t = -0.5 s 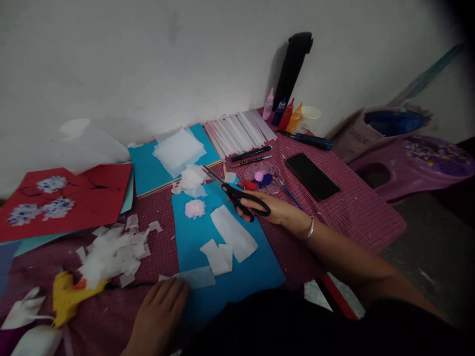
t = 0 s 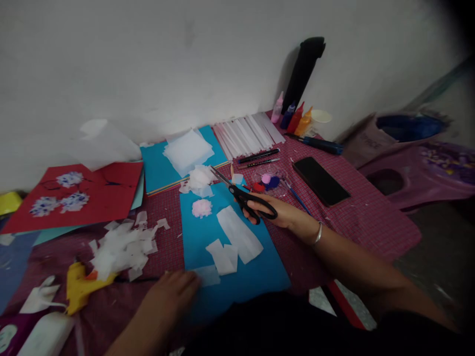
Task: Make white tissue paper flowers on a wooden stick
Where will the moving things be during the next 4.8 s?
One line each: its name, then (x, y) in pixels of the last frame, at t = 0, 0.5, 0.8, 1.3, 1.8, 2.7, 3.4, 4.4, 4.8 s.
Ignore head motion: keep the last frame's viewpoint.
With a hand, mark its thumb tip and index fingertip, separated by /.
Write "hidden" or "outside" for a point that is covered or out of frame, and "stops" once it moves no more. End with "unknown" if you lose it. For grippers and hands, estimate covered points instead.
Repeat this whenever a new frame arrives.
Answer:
black-handled scissors: (243, 198) (242, 201) (240, 205) (243, 202) (240, 206) (235, 196) (219, 210) (217, 176) (213, 166)
thin white tissue strip: (199, 277) (201, 276) (204, 277) (200, 255) (171, 202) (177, 175) (165, 185) (175, 160) (178, 150)
left hand: (185, 290)/(198, 283) (186, 278)/(194, 275) (192, 280)/(199, 276) (193, 257)/(191, 261) (161, 196)/(166, 181) (182, 170)/(183, 174) (166, 185)/(163, 195) unknown
right hand: (248, 204)/(242, 207) (248, 211)/(239, 209) (244, 214)/(236, 211) (246, 213)/(237, 209) (251, 220)/(231, 210) (246, 204)/(230, 203) (232, 215)/(221, 224) (225, 175)/(215, 186) (219, 163)/(209, 174)

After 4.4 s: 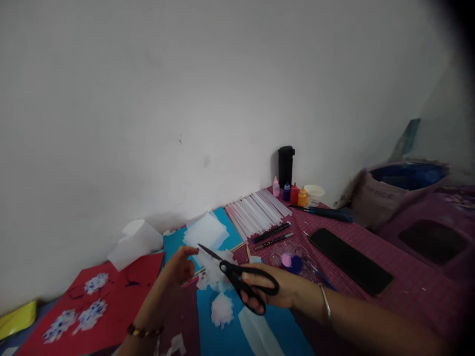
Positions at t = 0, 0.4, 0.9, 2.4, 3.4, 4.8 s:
black-handled scissors: (237, 276) (233, 264) (243, 276) (245, 280) (236, 275) (233, 274)
thin white tissue strip: (198, 257) (201, 246) (199, 258) (204, 262) stops
right hand: (245, 277)/(237, 287) (238, 262)/(230, 271) (243, 288)/(242, 285) (249, 289)/(249, 295) (235, 282)/(239, 288) (235, 279)/(237, 288)

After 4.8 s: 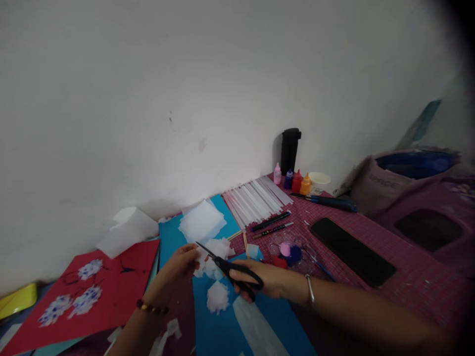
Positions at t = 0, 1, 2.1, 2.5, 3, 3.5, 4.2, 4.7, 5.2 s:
black-handled scissors: (229, 268) (229, 261) (269, 280) (292, 309) (304, 332) (293, 326) stops
thin white tissue strip: (201, 255) (202, 245) hidden hidden hidden hidden hidden hidden hidden
folded white tissue strip: outside outside outside outside outside (209, 307) (216, 270) stops
left hand: (203, 252)/(199, 257) (203, 251)/(205, 230) outside outside (221, 334)/(222, 290) (209, 288)/(214, 258) (222, 273)/(226, 284) (220, 271)/(219, 286) (216, 271)/(217, 286)
right hand: (231, 273)/(233, 279) (240, 250)/(227, 273) (287, 293)/(267, 301) outside/(294, 311) outside/(309, 335) (215, 304)/(222, 287) (217, 267)/(223, 263) (223, 269)/(223, 265) (222, 271)/(225, 268)

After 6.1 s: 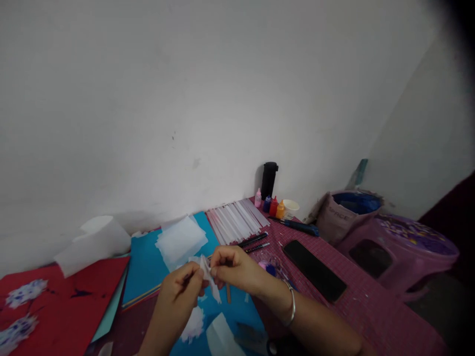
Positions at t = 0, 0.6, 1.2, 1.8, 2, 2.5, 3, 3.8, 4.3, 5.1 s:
folded white tissue strip: (209, 274) (208, 266) (210, 264) (208, 258) (207, 257) (220, 259) (215, 264) (207, 260) (208, 264) (214, 264)
left hand: (204, 269)/(204, 288) (213, 271)/(211, 288) (208, 260)/(215, 267) (197, 257)/(198, 279) (194, 256)/(195, 277) (206, 268)/(207, 251) (215, 274)/(210, 275) (209, 267)/(206, 256) (211, 269)/(211, 251) (216, 273)/(212, 252)
right hand: (211, 274)/(215, 273) (210, 271)/(212, 271) (211, 263)/(218, 265) (211, 256)/(218, 260) (213, 253)/(221, 257) (218, 257)/(220, 258) (218, 264)/(221, 265) (216, 270)/(208, 248) (218, 273)/(206, 250) (222, 270)/(205, 251)

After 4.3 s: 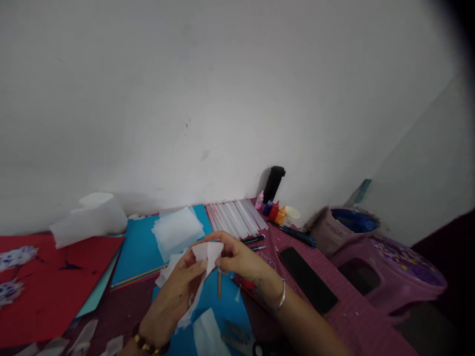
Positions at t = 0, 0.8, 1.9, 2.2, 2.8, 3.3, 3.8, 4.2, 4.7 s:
folded white tissue strip: (208, 257) (213, 258) (217, 272) (221, 272) (219, 259) (215, 255) (213, 256) (214, 257) (216, 255)
left hand: (211, 263)/(211, 245) (214, 267)/(212, 246) (212, 258)/(219, 283) (221, 271)/(221, 281) (210, 262)/(208, 278) (206, 259)/(204, 273) (205, 256)/(202, 246) (207, 258)/(208, 258) (210, 263)/(213, 267)
right hand: (217, 267)/(206, 242) (220, 265)/(206, 244) (226, 259)/(235, 262) (225, 260)/(235, 262) (223, 248)/(221, 253) (216, 263)/(215, 256) (216, 256)/(216, 250) (215, 258)/(215, 254) (216, 263)/(213, 258)

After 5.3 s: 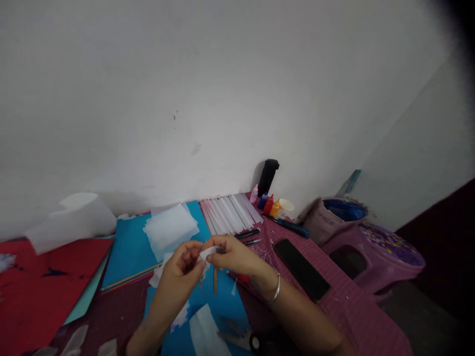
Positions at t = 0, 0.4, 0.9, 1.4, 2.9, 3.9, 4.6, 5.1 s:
folded white tissue strip: (208, 253) (210, 249) (213, 241) (212, 244) (205, 263) (212, 259) (201, 272) (198, 271)
left hand: (205, 257)/(201, 246) (190, 251)/(196, 252) (208, 261)/(208, 269) (203, 259)/(203, 245) (194, 265)/(196, 263) (201, 271)/(207, 259) (201, 257)/(199, 266) (202, 262)/(199, 262)
right hand: (209, 260)/(205, 257) (211, 254)/(204, 241) (213, 241)/(211, 228) (210, 247)/(208, 233) (204, 275)/(197, 261) (214, 251)/(209, 242) (205, 257)/(206, 257) (204, 250)/(208, 252)

